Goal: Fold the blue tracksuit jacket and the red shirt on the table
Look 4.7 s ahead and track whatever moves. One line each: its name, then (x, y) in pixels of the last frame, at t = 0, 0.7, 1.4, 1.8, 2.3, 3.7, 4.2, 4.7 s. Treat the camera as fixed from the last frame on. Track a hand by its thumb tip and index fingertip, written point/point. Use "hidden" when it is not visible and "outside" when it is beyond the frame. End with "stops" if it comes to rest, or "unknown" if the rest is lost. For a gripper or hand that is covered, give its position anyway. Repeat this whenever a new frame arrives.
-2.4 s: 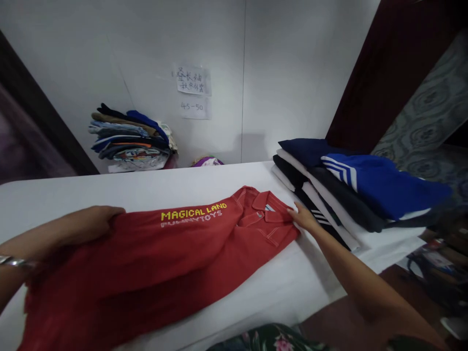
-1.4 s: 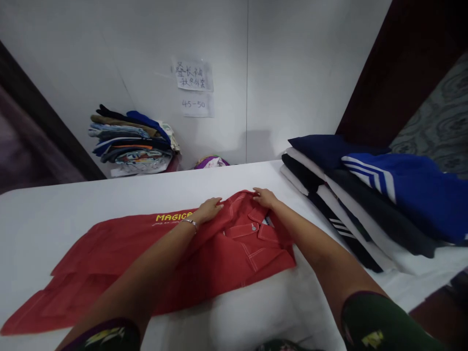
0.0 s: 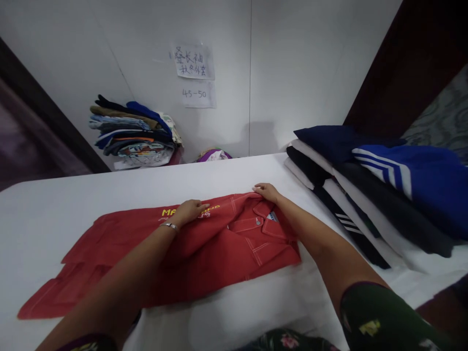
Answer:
red collared shirt with yellow lettering: (183, 253) (185, 255) (177, 252) (193, 253) (213, 250) (168, 257) (219, 250) (221, 253)
left hand: (209, 204)/(200, 212) (210, 202)/(204, 207) (225, 224)/(222, 210) (221, 223)/(220, 209) (155, 235)/(141, 229) (143, 236)/(133, 230) (172, 236)/(167, 224) (178, 238)/(173, 226)
right hand: (253, 187)/(253, 188) (267, 195)/(266, 192) (247, 218)/(245, 204) (222, 225)/(224, 209) (226, 228)/(227, 214) (287, 220)/(287, 221) (319, 215)/(318, 209) (238, 222)/(240, 200)

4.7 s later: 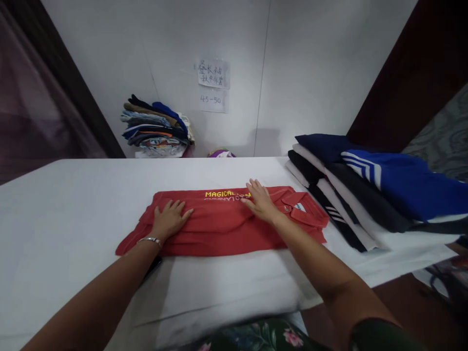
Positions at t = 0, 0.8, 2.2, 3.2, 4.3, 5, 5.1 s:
red collared shirt with yellow lettering: (225, 223) (231, 223) (245, 224) (242, 217) (270, 220) (270, 217) (273, 217)
left hand: (191, 210)/(187, 202) (183, 195)/(181, 198) (163, 203)/(158, 213) (222, 160)/(209, 148) (278, 207)/(277, 194) (257, 201)/(249, 189) (260, 203)/(253, 192)
right hand: (242, 200)/(245, 184) (254, 196)/(250, 191) (228, 221)/(228, 208) (230, 206)/(230, 192) (290, 199)/(278, 201) (299, 200)/(300, 188) (303, 200)/(305, 187)

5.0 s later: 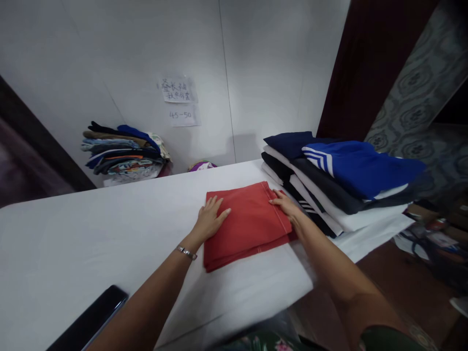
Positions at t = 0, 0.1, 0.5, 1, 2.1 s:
left hand: (229, 211)/(222, 200) (233, 212)/(226, 202) (238, 212)/(230, 204) (239, 211)/(231, 203) (230, 201)/(226, 200)
right hand: (270, 202)/(272, 189) (275, 201)/(277, 187) (277, 206)/(276, 194) (248, 202)/(255, 192) (256, 197)/(261, 190)

